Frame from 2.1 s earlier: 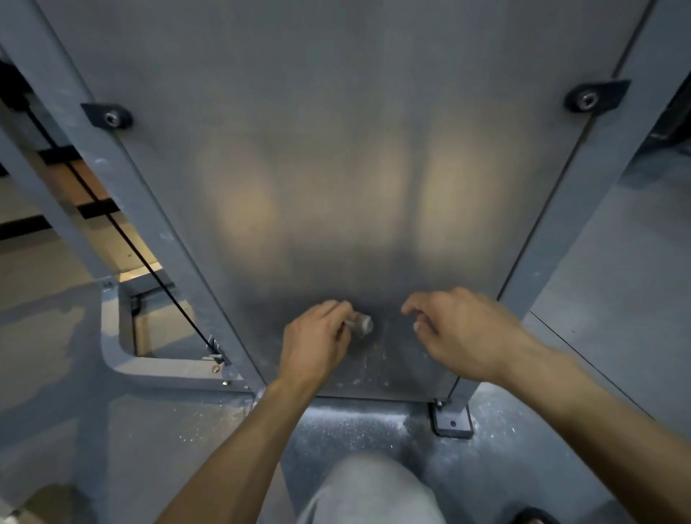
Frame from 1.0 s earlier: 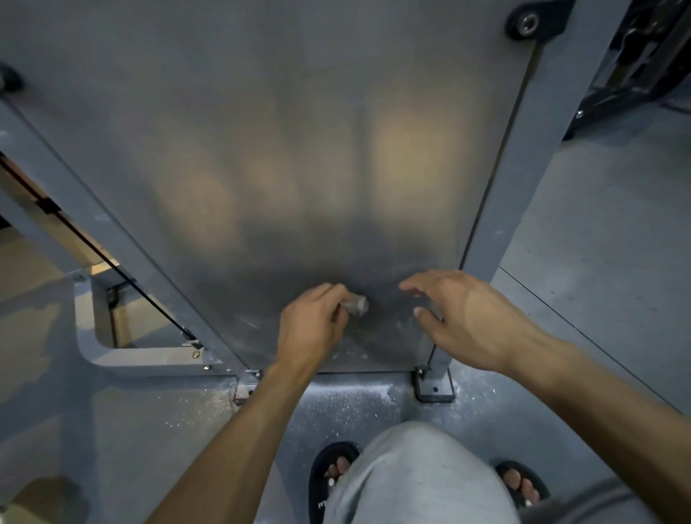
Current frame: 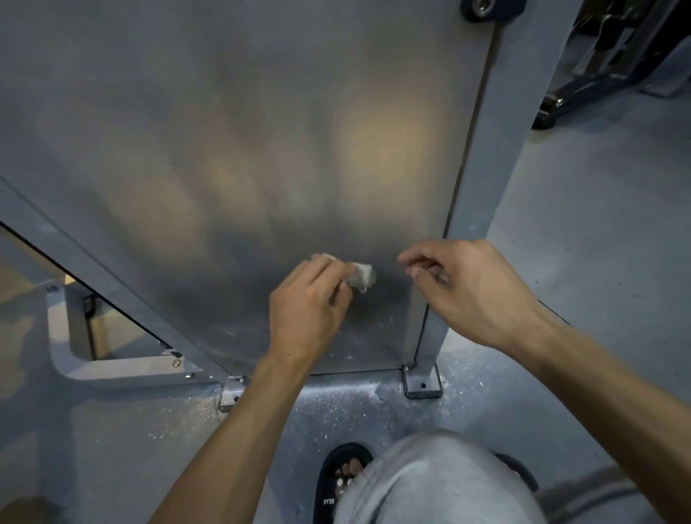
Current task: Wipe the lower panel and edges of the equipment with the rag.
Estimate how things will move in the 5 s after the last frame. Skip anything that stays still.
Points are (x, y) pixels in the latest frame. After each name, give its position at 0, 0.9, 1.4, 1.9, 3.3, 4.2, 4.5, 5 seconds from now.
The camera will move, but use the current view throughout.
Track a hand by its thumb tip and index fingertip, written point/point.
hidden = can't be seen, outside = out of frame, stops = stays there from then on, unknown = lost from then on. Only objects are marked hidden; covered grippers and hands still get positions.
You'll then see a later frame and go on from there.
small gray rag: (357, 274) (379, 282) (392, 286) (404, 299) (445, 253) (428, 316) (433, 283) (427, 286)
left hand: (337, 285)/(348, 276) (358, 292)/(366, 282) (368, 293)/(380, 285) (385, 305)/(391, 302) (423, 258)/(437, 258) (412, 321)/(416, 321) (410, 287)/(424, 287) (406, 293)/(414, 291)
right hand: (418, 265)/(399, 258) (438, 257)/(417, 253) (445, 255)/(421, 251) (464, 251)/(436, 247) (488, 249)/(461, 245) (485, 269)/(454, 269) (479, 271)/(450, 272) (471, 275)/(444, 277)

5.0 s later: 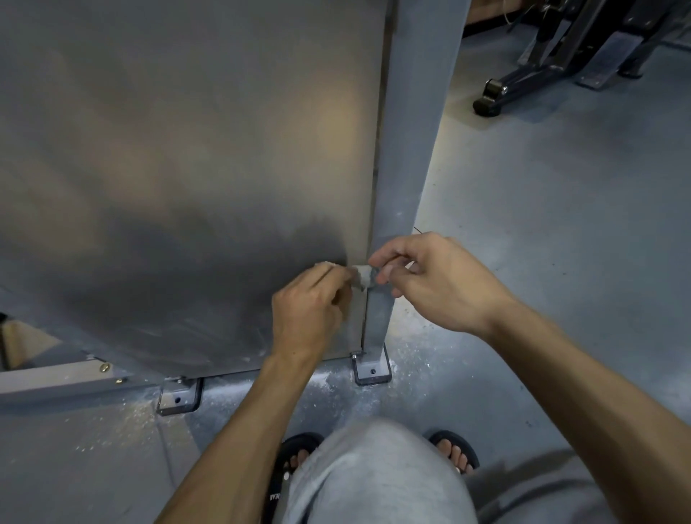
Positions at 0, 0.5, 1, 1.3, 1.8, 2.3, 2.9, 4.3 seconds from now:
small gray rag: (360, 276) (361, 297) (345, 320) (334, 282) (319, 284) (304, 285) (288, 291) (272, 331)
left hand: (339, 283)/(347, 281) (340, 308)/(345, 304) (327, 327)/(334, 325) (316, 290)/(327, 283) (295, 287)/(306, 282) (283, 294)/(291, 284) (266, 300)/(273, 290) (258, 340)/(261, 332)
right hand: (397, 264)/(371, 266) (391, 265)/(362, 271) (388, 270)/(359, 271) (371, 273)/(345, 276) (363, 280)/(335, 284) (342, 287)/(318, 289) (328, 289)/(304, 292) (288, 295)/(270, 299)

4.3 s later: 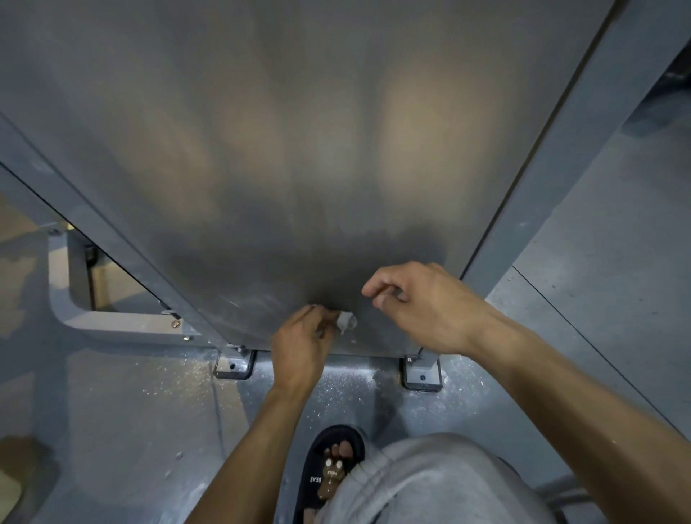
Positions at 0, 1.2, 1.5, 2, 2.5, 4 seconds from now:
small gray rag: (344, 321) (341, 310) (342, 313) (324, 299) (305, 285) (277, 313)
left hand: (329, 328)/(334, 321) (335, 317)/(331, 313) (335, 321)/(331, 317) (312, 312)/(311, 305) (289, 293)/(291, 285) (268, 317)/(266, 317)
right hand: (382, 291)/(362, 291) (389, 293)/(371, 293) (395, 291)/(377, 290) (362, 290)/(342, 289) (349, 291)/(331, 290) (305, 311)/(297, 274)

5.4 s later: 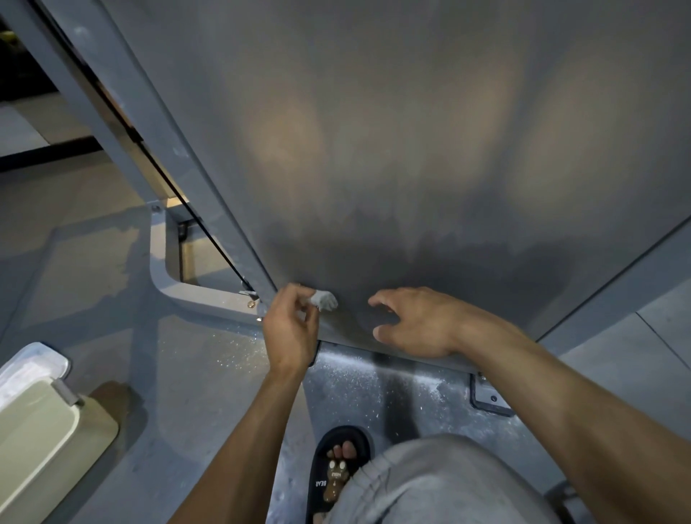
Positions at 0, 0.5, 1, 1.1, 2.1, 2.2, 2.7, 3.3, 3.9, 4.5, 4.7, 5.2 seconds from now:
small gray rag: (322, 300) (309, 297) (293, 284) (297, 300) (286, 285) (297, 304) (287, 290) (293, 315) (285, 286) (309, 333) (307, 340) (276, 340)
left hand: (311, 308)/(314, 299) (305, 301)/(303, 296) (290, 283)/(286, 282) (292, 300)/(289, 297) (281, 288)/(279, 284) (287, 310)/(289, 306) (277, 292)/(276, 287) (288, 317)/(287, 315) (277, 292)/(274, 287) (301, 334)/(304, 330) (298, 338)/(301, 334) (282, 346)/(284, 350)
right hand: (373, 326)/(367, 293) (369, 327)/(362, 294) (364, 326)/(358, 294) (365, 327)/(358, 294) (354, 332)/(348, 301) (354, 332)/(347, 302) (350, 332)/(344, 304) (326, 347)/(322, 327) (348, 350)/(337, 323) (345, 387)/(334, 371) (338, 393)/(328, 379) (331, 395)/(322, 381)

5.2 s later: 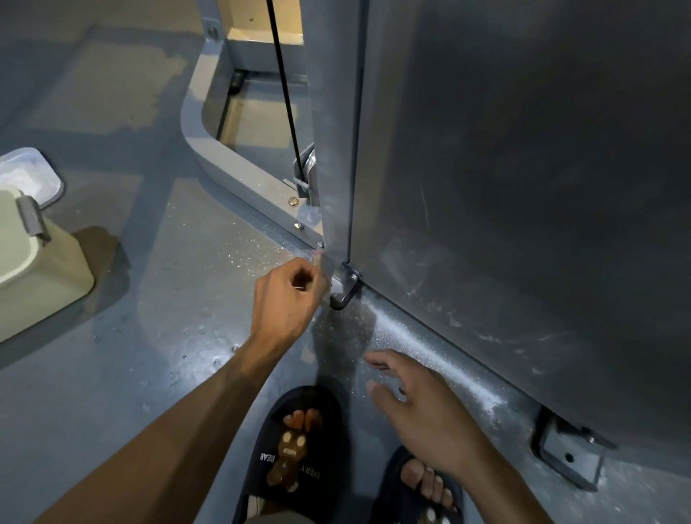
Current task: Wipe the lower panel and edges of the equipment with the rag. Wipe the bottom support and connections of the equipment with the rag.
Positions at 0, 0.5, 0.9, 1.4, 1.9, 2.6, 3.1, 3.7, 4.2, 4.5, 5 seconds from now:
small gray rag: (315, 263) (337, 262) (352, 284) (351, 280) (344, 304) (341, 278) (338, 252) (348, 230) (393, 243) (393, 242) (384, 272)
left hand: (320, 274)/(321, 281) (342, 268)/(339, 260) (341, 287)/(346, 280) (341, 279)/(352, 277) (339, 302)/(337, 301) (338, 270)/(334, 272) (341, 257)/(333, 246) (352, 240)/(346, 228) (378, 255)/(385, 252) (380, 255)/(385, 247) (369, 283)/(382, 278)
right hand: (371, 377)/(362, 348) (384, 365)/(376, 341) (378, 373)/(371, 350) (369, 386)/(360, 364) (372, 386)/(361, 367) (368, 383)/(357, 361) (390, 364)/(379, 340) (388, 369)/(373, 351) (387, 371)/(371, 355) (379, 377)/(364, 359) (393, 368)/(379, 353)

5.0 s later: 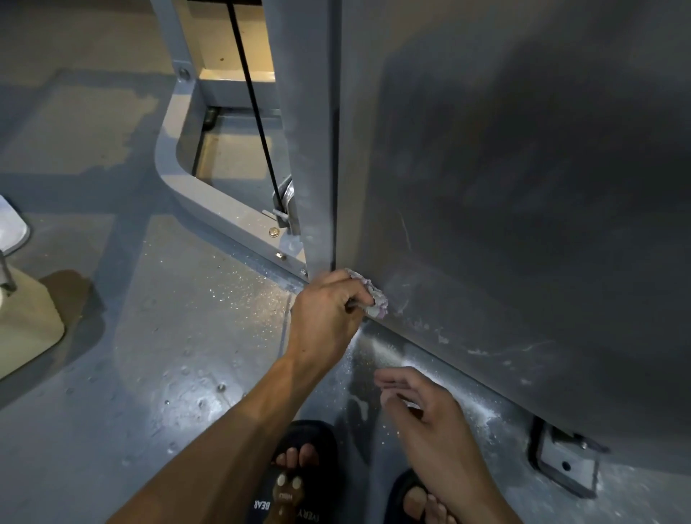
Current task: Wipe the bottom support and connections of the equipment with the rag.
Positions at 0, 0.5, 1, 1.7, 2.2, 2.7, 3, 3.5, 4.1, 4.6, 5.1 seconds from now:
small gray rag: (369, 296) (364, 289) (358, 338) (364, 321) (365, 322) (370, 324) (368, 340) (374, 381) (382, 375) (361, 383) (372, 408)
left hand: (355, 309)/(367, 303) (364, 299)/(364, 292) (361, 342)/(355, 341) (360, 321)/(353, 315) (360, 321)/(353, 316) (368, 323)/(360, 318) (364, 332)/(362, 326) (365, 364)/(370, 352) (359, 375)/(366, 387) (350, 396)/(336, 389) (351, 375)/(370, 384)
right hand: (386, 394)/(371, 379) (388, 388)/(374, 370) (386, 385)/(372, 369) (385, 388)/(373, 369) (384, 391)/(369, 375) (384, 395)/(369, 379) (390, 399)/(376, 380) (400, 373)/(393, 354) (401, 370)/(403, 350) (381, 390)/(387, 353) (383, 395)/(371, 378)

